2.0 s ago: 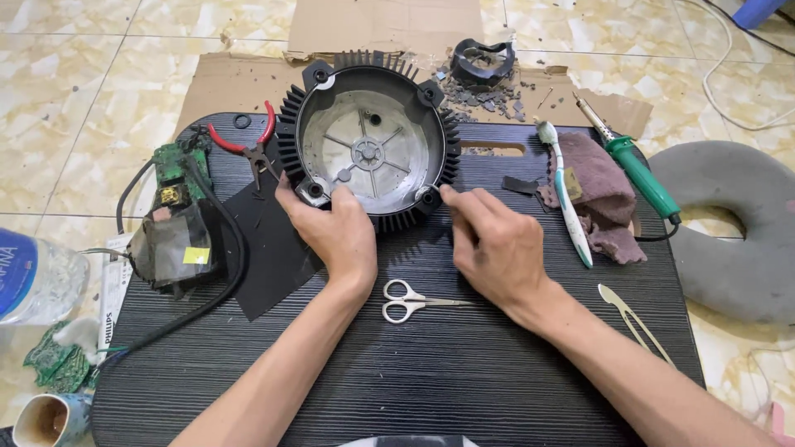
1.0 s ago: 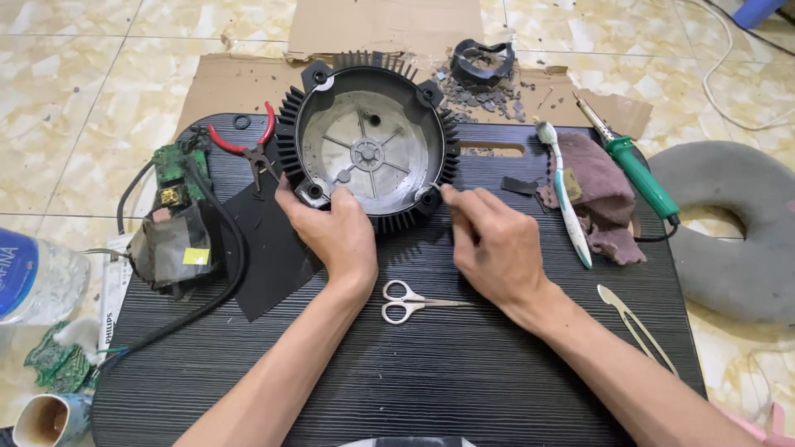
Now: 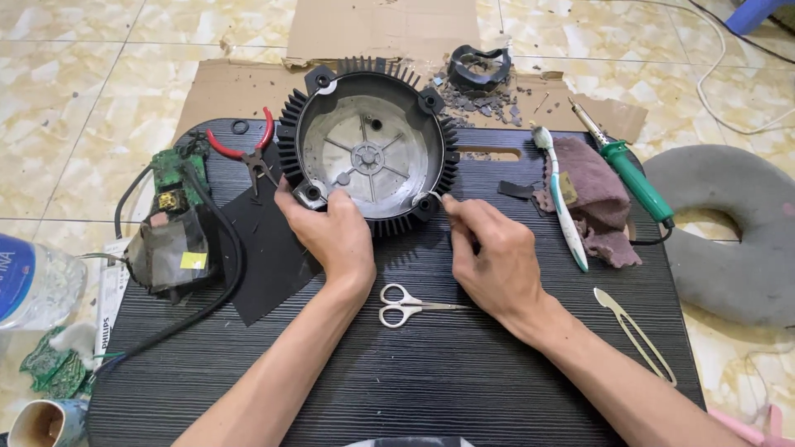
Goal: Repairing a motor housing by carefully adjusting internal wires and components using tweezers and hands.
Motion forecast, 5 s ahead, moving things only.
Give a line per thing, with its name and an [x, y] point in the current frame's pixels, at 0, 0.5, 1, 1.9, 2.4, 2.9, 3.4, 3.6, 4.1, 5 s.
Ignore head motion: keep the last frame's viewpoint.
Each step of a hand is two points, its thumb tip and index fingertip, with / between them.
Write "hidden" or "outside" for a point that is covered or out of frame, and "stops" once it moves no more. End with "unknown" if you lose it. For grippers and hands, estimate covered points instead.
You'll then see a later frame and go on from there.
curved-tip metal tweezers: [439, 197] [435, 197] [455, 206] [501, 212] [474, 225] [474, 228] [475, 226] stops
left hand: [335, 200]/[286, 174] [338, 203]/[291, 176] [341, 197]/[290, 171] [425, 227]/[407, 199] stops
right hand: [454, 218]/[438, 211] [453, 220]/[436, 212] [462, 211]/[451, 202] [496, 185]/[468, 193] [432, 213]/[445, 205] [433, 208]/[445, 215] [432, 205]/[445, 213] [440, 199]/[450, 209] [436, 205]/[446, 213] [435, 206]/[446, 213]

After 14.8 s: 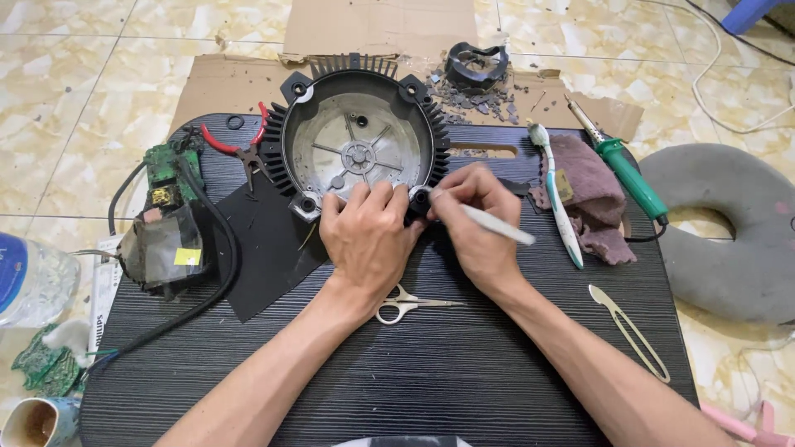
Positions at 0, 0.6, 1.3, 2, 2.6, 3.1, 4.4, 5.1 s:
round black finned motor housing: [355, 143] [357, 143] [358, 143] [350, 139] [361, 141] [374, 134] stops
curved-tip metal tweezers: [481, 217] [486, 214] [481, 214] [476, 233] [457, 244] stops
small black sandpaper piece: [513, 187] [513, 187] [513, 187] [505, 184] [499, 181] [413, 186] [412, 186] [405, 187]
left hand: [414, 222]/[403, 193] [418, 223]/[402, 199] [416, 223]/[401, 203] [399, 194]/[395, 186] [349, 184]/[253, 147] [326, 175]/[281, 108] [327, 178]/[280, 115] [327, 177]/[286, 118]
right hand: [437, 193]/[444, 208] [440, 190]/[450, 203] [440, 192]/[451, 203] [482, 205]/[457, 207] [500, 187]/[503, 180] [423, 184]/[417, 179] [417, 187]/[415, 184] [410, 188]/[413, 183]

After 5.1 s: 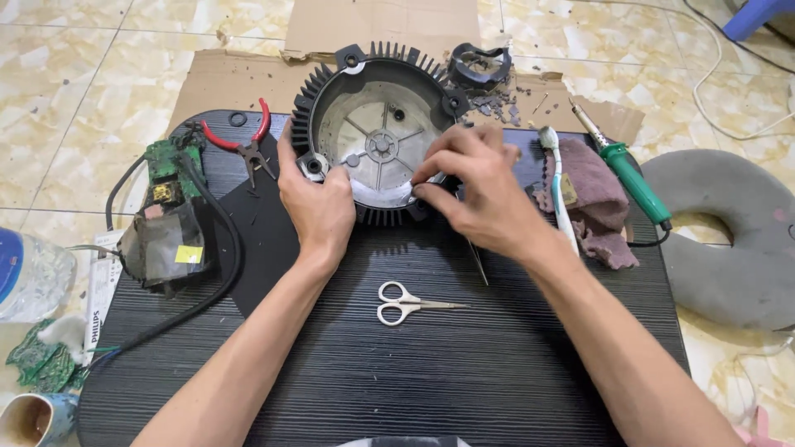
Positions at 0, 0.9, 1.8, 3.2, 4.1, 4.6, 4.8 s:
small black sandpaper piece: [415, 189] [422, 188] [410, 189] [407, 191] [411, 188] [408, 189] [396, 199]
right hand: [418, 189]/[422, 184] [427, 189]/[430, 186] [415, 194]/[416, 185] [411, 193]/[412, 189] [418, 192]/[418, 189] [413, 196]/[414, 193] [400, 200]/[400, 198]

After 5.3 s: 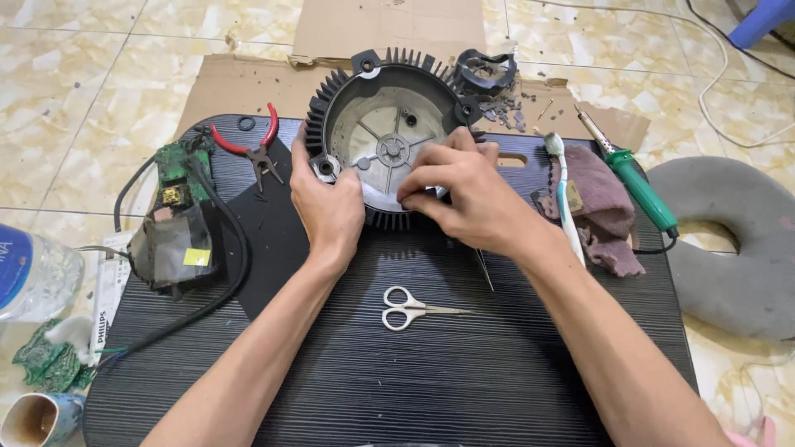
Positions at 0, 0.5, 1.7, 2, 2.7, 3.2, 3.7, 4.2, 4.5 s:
small black sandpaper piece: [402, 202] [431, 190] [433, 187] [434, 187] [423, 188] [427, 186] [430, 189] [436, 191] [439, 187]
right hand: [402, 207]/[407, 204] [433, 193]/[432, 188] [448, 174]/[442, 175] [442, 187]/[437, 181] [433, 188]/[431, 187] [436, 196]/[442, 187] stops

